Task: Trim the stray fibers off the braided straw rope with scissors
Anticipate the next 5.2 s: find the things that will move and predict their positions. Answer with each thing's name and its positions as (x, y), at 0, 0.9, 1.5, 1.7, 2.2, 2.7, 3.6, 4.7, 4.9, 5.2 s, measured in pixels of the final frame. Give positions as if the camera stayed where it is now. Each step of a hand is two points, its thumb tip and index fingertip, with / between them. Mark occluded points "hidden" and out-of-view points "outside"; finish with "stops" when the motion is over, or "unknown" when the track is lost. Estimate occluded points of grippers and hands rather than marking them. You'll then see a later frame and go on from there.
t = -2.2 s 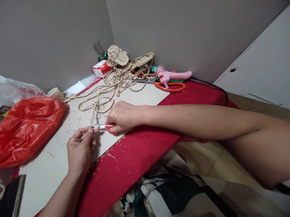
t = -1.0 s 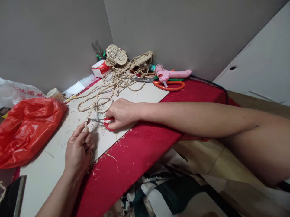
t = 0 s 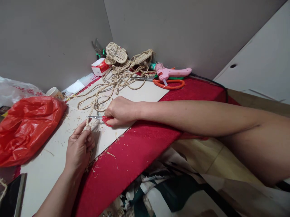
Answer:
left hand: (94, 128)/(89, 121) (92, 127)/(95, 127) (93, 128)/(95, 120) (93, 129)/(95, 122) (94, 130)/(92, 118) (93, 129)/(91, 117) (92, 129)/(91, 119) (90, 129)/(91, 127) stops
right hand: (107, 121)/(112, 121) (108, 126)/(113, 120) (108, 119)/(113, 116) (109, 123)/(114, 119) (109, 121)/(114, 116) (108, 117)/(113, 116) (109, 119)/(113, 119) (110, 126)/(118, 122) stops

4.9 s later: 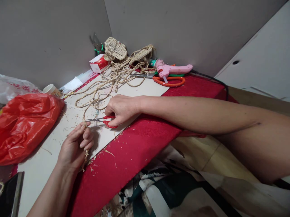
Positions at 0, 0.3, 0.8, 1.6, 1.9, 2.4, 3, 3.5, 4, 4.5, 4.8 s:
small red-handled scissors: (100, 119) (100, 119) (101, 120) (100, 115) (99, 108) (101, 116) (98, 114) (90, 107) (89, 100) (95, 85) (99, 119)
braided straw rope: (100, 92) (100, 91) (101, 92) (101, 92) (101, 91) (101, 92) (101, 92) (108, 88) (109, 83) (101, 102) (101, 91)
left hand: (87, 128)/(89, 125) (87, 128)/(90, 126) (91, 127)/(94, 127) (90, 126)/(94, 122) (89, 125)/(90, 120) (89, 127)/(93, 121) (92, 127)/(94, 120) (100, 130)/(105, 126) (107, 130)/(107, 131) (92, 126)/(94, 124) (86, 125)/(88, 122)
right hand: (109, 125)/(117, 120) (108, 124)/(115, 120) (109, 125)/(115, 120) (109, 118)/(114, 116) (108, 113)/(115, 110) (109, 120)/(114, 115) (106, 116)/(112, 116) (93, 117)/(99, 117) (98, 105)/(100, 106) (100, 95)/(105, 98) (107, 124)/(113, 117)

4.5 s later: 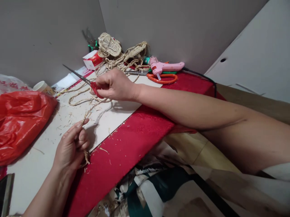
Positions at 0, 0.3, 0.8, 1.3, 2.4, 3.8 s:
small red-handled scissors: (87, 82) (93, 117) (93, 116) (94, 118) (95, 116) (93, 113)
braided straw rope: (94, 99) (94, 89) stops
left hand: (86, 124)/(87, 122) (79, 123)/(82, 120) (81, 123)/(82, 122) (81, 124)/(82, 123) (82, 124)/(83, 122) (83, 124)/(84, 120)
right hand: (93, 92)/(99, 95) (101, 121)/(107, 115) (102, 118)/(106, 115) (102, 121)/(107, 114) (103, 120)/(108, 114) (101, 117)/(106, 113)

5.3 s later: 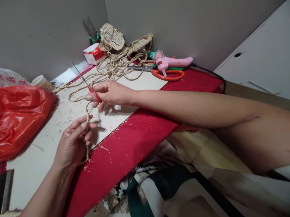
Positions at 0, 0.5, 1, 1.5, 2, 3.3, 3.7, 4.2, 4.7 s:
small red-handled scissors: (88, 86) (87, 84) (86, 85) (94, 114) (95, 116) (93, 115) (93, 107) (94, 116) (93, 114)
left hand: (89, 125)/(89, 118) (91, 123)/(90, 119) (90, 123)/(91, 121) (80, 121)/(81, 120) (83, 122)/(81, 122) (81, 122)/(84, 121) (84, 123)/(82, 121) (84, 122)/(79, 122) (83, 122)/(79, 121)
right hand: (81, 100)/(91, 103) (81, 98)/(90, 105) (81, 100)/(93, 104) (104, 119)/(110, 113) (104, 119)/(109, 112) (103, 117)/(108, 115) (102, 111)/(108, 108) (102, 117)/(106, 109) (102, 115)/(107, 110)

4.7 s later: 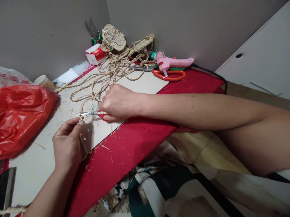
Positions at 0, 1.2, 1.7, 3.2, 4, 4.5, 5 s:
small red-handled scissors: (94, 113) (84, 93) (93, 69) (89, 86) (94, 115) stops
braided straw rope: (96, 84) (96, 83) (95, 95) (89, 92) (94, 87) stops
left hand: (85, 121)/(80, 120) (93, 123)/(90, 120) (93, 123)/(92, 122) (81, 121)/(83, 117) (83, 123)/(81, 119) (88, 122)/(82, 121) (89, 123)/(81, 121)
right hand: (104, 114)/(108, 110) (80, 109)/(92, 115) (83, 78)/(91, 92) (93, 99)/(101, 98) (103, 117)/(106, 108) (103, 119)/(106, 111) (103, 119)/(107, 113)

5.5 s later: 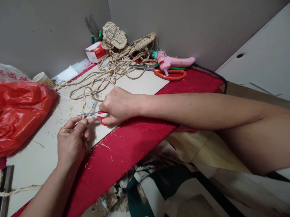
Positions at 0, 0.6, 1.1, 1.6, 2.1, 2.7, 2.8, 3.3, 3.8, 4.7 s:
small red-handled scissors: (94, 116) (90, 95) (92, 78) (97, 69) (108, 50) (94, 109) (94, 110) (95, 110) (93, 112) (93, 112)
braided straw rope: (95, 85) (95, 82) (100, 97) (99, 93) (93, 83) (95, 83) (95, 82) stops
left hand: (89, 120)/(83, 119) (89, 120)/(87, 116) (98, 124)/(94, 117) (100, 127)/(100, 125) (82, 121)/(84, 118) (81, 116)/(81, 115) (84, 116)/(82, 117) (85, 119)/(82, 115) (82, 119)/(79, 116) (87, 120)/(81, 115)
right hand: (101, 120)/(106, 111) (90, 106)/(104, 107) (84, 86)/(98, 99) (87, 71)/(100, 87) (99, 58)/(105, 73) (103, 113)/(109, 106) (103, 113)/(107, 106) (103, 112)/(108, 109) (102, 117)/(107, 108) (102, 115)/(107, 110)

